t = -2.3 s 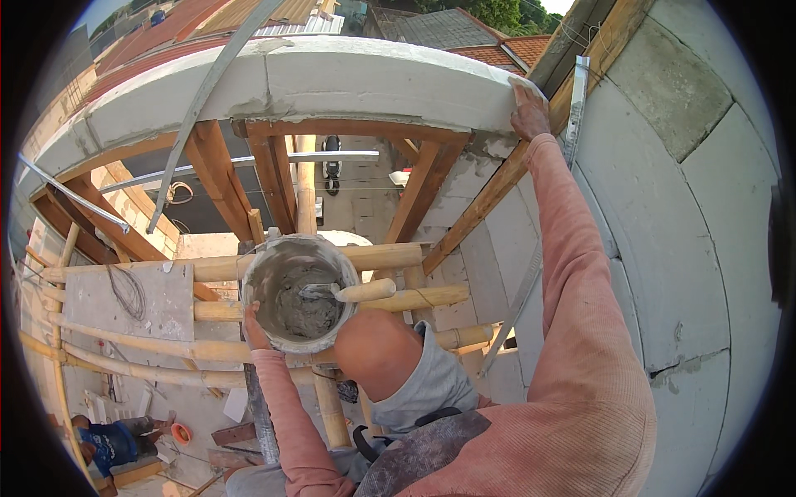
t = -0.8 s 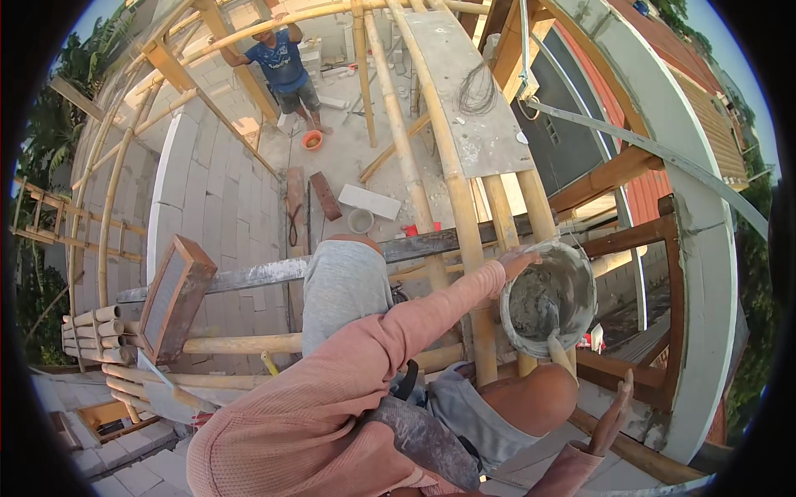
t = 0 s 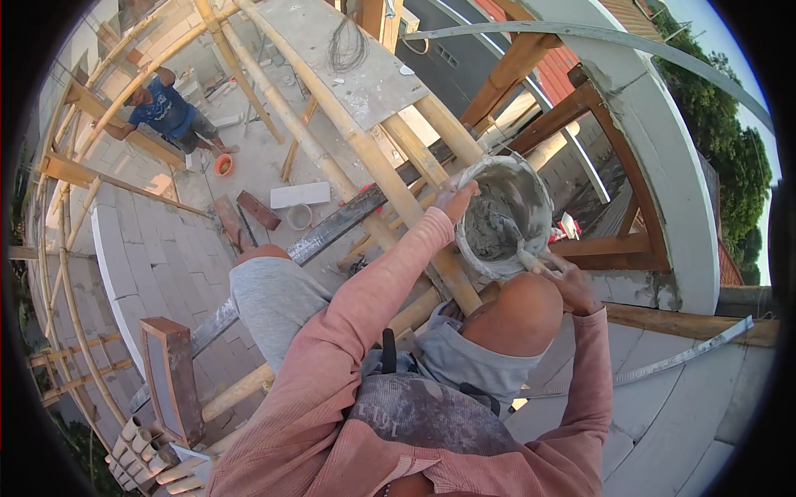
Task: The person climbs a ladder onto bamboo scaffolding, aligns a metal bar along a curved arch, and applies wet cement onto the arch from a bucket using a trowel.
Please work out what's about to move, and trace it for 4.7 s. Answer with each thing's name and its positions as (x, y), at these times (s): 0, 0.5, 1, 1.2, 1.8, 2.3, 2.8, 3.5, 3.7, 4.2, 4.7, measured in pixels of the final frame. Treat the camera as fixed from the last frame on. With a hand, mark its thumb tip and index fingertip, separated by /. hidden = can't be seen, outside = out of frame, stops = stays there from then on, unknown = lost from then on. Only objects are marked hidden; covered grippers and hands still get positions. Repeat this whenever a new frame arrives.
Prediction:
cement-coated bucket: (502, 216) (485, 197) (484, 194) (492, 201) (507, 209) (510, 220) (503, 206) (500, 203) (495, 200) (491, 197) (494, 204)
wooden-handled trowel: (520, 247) (516, 226) (518, 229) (515, 232) (560, 234) (509, 254) (509, 244) (595, 230) (690, 238) (697, 245) (678, 255)
left hand: (474, 184)/(479, 180) (459, 167)/(467, 155) (459, 161)/(467, 155) (472, 170)/(477, 160) (496, 178)/(499, 161) (508, 189)/(511, 171) (495, 157)/(488, 156) (486, 149)/(488, 154) (482, 148)/(486, 152) (469, 142)/(474, 146) (481, 151)/(482, 155)
right hand: (536, 271)/(537, 255) (526, 263)/(533, 241) (527, 264)/(530, 248) (520, 263)/(527, 249) (566, 260)/(571, 264) (511, 274)/(509, 271) (506, 285)/(501, 272) (594, 264)/(570, 251) (673, 260)/(659, 240) (668, 252)/(686, 260) (641, 274)/(666, 273)

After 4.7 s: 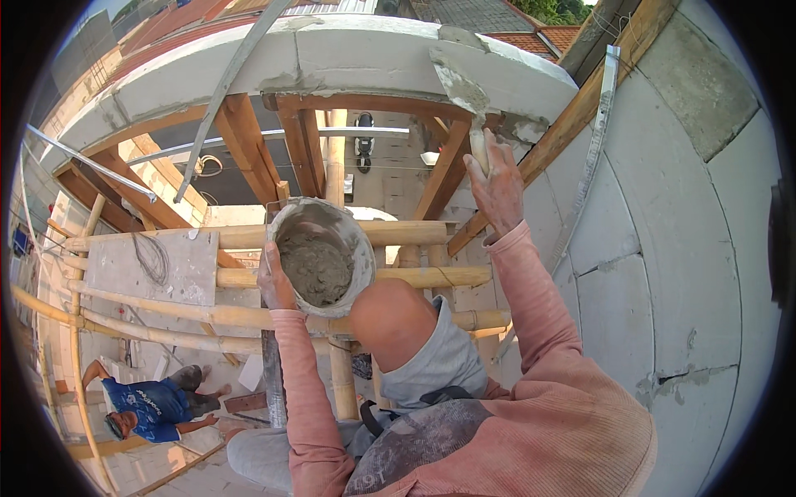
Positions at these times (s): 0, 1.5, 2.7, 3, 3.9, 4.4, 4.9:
wooden-handled trowel: (475, 109) (370, 259) (373, 41) (349, 56) (367, 272) (364, 276) (374, 205)
left hand: (266, 244)/(277, 237) (272, 230)/(281, 224) (264, 237)/(273, 231) (268, 238)/(276, 231) (291, 231)/(295, 226) (270, 235)/(282, 228) (263, 238)/(278, 232)
right hand: (472, 158)/(491, 129) (405, 259)/(384, 277) (374, 84)/(386, 57) (356, 100)/(372, 66) (383, 277)/(386, 283) (402, 270)/(393, 284) (423, 213)/(387, 230)

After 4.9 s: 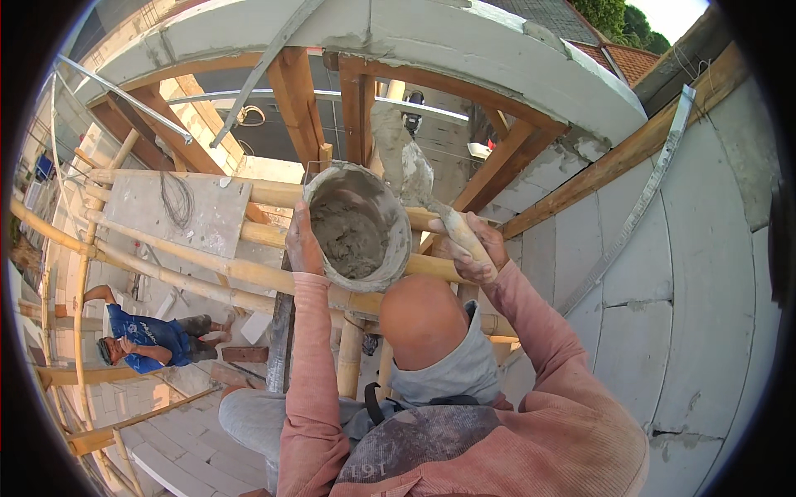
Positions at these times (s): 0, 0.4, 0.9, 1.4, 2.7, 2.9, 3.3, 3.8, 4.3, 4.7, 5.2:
wooden-handled trowel: (423, 190) (530, 39) (513, 78) (493, 51) (402, 257) (400, 251) (423, 201) outside outside outside (576, 13)
left hand: (298, 202)/(314, 198) (301, 199)/(312, 195) (299, 201)/(311, 196) (295, 201)/(310, 195) (317, 199)/(329, 194) (316, 197)/(325, 191) (309, 203)/(324, 198) (311, 199)/(321, 195) (316, 197)/(324, 192) stops
right hand: (472, 209)/(431, 219) (520, 70)/(531, 57) (501, 118)/(513, 102) (512, 64)/(475, 61) (444, 273)/(432, 278) (439, 270)/(427, 276) (466, 221)/(433, 232) (500, 11)/(502, 14) outside (490, 6)/outside (585, 44)/(593, 44)

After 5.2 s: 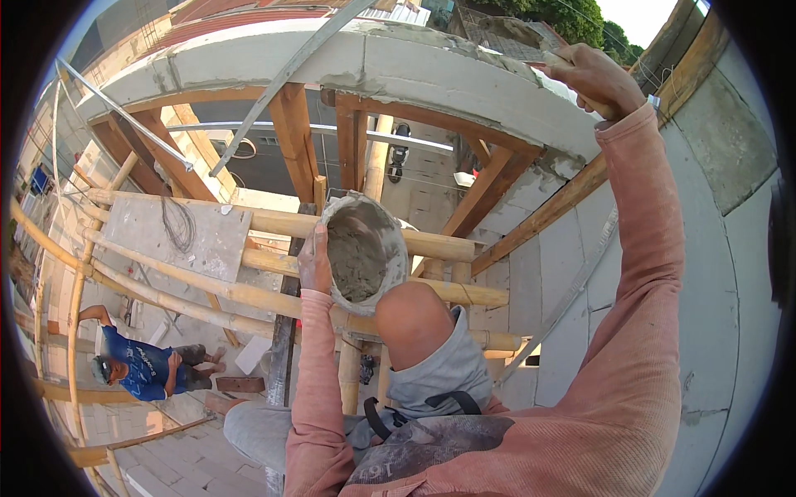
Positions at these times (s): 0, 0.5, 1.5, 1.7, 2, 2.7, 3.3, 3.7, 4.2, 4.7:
cement-coated bucket: (361, 253) (372, 254) (363, 252) (361, 250) (360, 250) (364, 250) (381, 259) (372, 254) (355, 255) (362, 249)
wooden-handled trowel: (540, 46) (412, 250) (494, 133) (542, 57) (515, 47) (600, 87) (413, 256) (415, 277) (456, 207) (552, 122)
left hand: (317, 226)/(328, 222) (339, 225)/(339, 219) (319, 226)/(332, 220) (315, 224)/(327, 219) (316, 223)/(326, 218) (320, 222)/(329, 218) (360, 228)/(361, 221) (344, 223)/(344, 215) (311, 227)/(327, 224) (311, 222)/(327, 220)
right hand: (548, 73)/(556, 71) (425, 266)/(430, 264) (533, 166)/(499, 163) (559, 86)/(559, 89) (544, 64)/(544, 61) (597, 119)/(603, 108) (425, 271)/(436, 272) (439, 283)/(437, 296) (481, 235)/(450, 235) (531, 152)/(554, 141)

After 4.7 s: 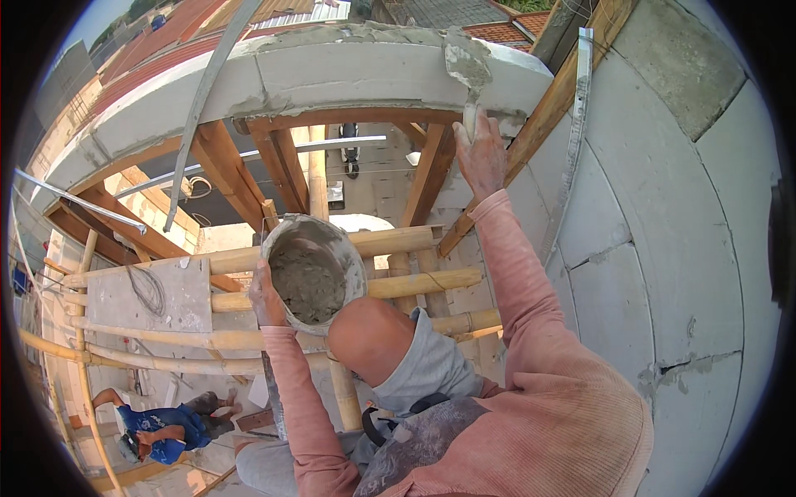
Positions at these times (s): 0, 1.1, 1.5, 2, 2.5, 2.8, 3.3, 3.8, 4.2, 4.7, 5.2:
wooden-handled trowel: (471, 84) (365, 275) (475, 102) (480, 32) (499, 41) (381, 251) (357, 291) (360, 266) (358, 293) (354, 280) (319, 55)
left hand: (255, 264)/(272, 255) (274, 259)/(279, 250) (256, 269)/(268, 261) (260, 264)/(270, 256) (260, 269)/(271, 261) (266, 261)/(272, 255) (279, 261)/(281, 253) (264, 268)/(272, 259) (280, 264)/(284, 255) (264, 270)/(271, 261) (260, 266)/(269, 258)
right hand: (456, 123)/(480, 105) (390, 271)/(389, 287) (508, 121)/(486, 130) (496, 53)/(505, 46) (511, 61)/(515, 65) (415, 262)/(418, 258) (375, 284)/(384, 296) (379, 264)/(383, 279) (375, 291)/(380, 302) (398, 269)/(378, 290) (318, 96)/(325, 87)

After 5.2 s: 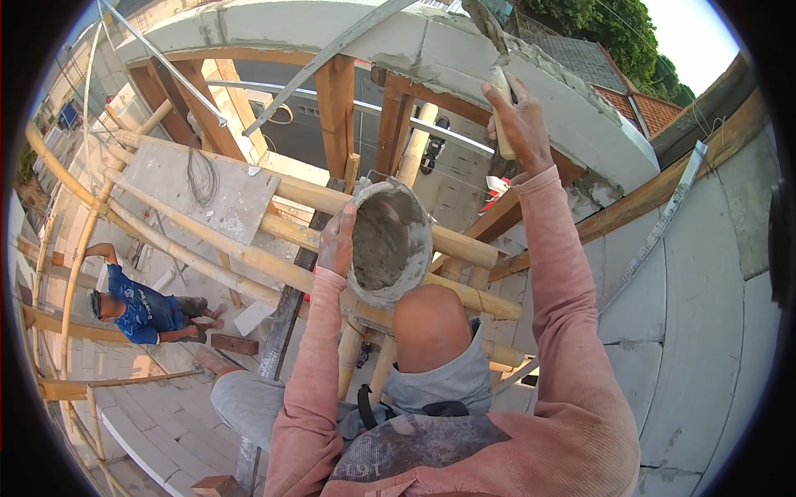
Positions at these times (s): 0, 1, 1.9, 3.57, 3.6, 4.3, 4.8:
wooden-handled trowel: (500, 55) (462, 230) (431, 274) (460, 1) (459, 3) (456, 2) (442, 25)
left hand: (348, 206)/(356, 204) (335, 206)/(343, 206) (366, 206)/(372, 201) (348, 206)/(356, 204) stops
right hand: (486, 89)/(489, 84) (472, 243)/(471, 228) (473, 281)/(450, 292) (485, 27)/(482, 18) (477, 29)/(474, 21) (470, 31)/(469, 25) (435, 61)/(453, 40)

